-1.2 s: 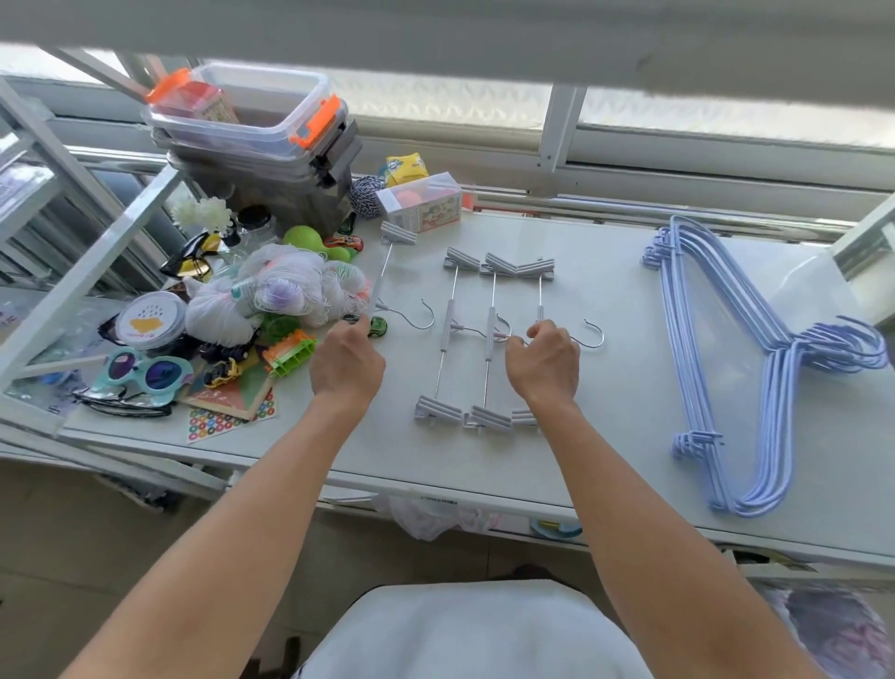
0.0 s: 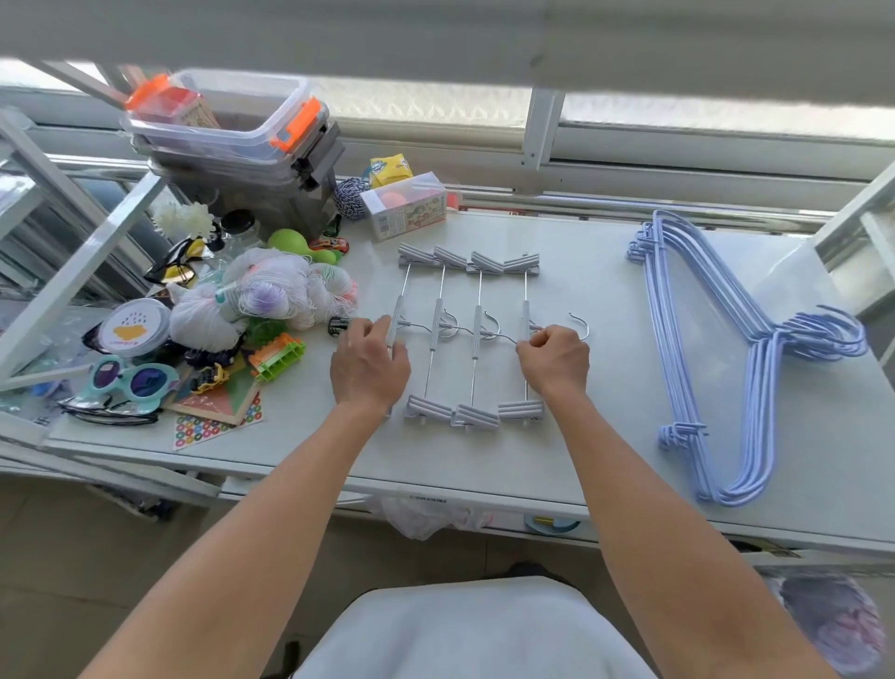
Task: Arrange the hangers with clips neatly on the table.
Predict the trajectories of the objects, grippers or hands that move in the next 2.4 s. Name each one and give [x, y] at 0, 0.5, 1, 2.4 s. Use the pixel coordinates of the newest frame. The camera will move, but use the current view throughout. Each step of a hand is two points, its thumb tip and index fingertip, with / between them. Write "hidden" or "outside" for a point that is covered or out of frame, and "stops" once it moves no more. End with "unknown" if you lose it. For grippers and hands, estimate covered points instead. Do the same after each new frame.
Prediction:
left hand: [395, 341]/[391, 331] [452, 344]/[432, 352] [479, 358]/[465, 373] [536, 382]/[522, 382]
right hand: [527, 345]/[528, 347] [524, 349]/[526, 357] [522, 347]/[525, 356] [622, 372]/[622, 380]

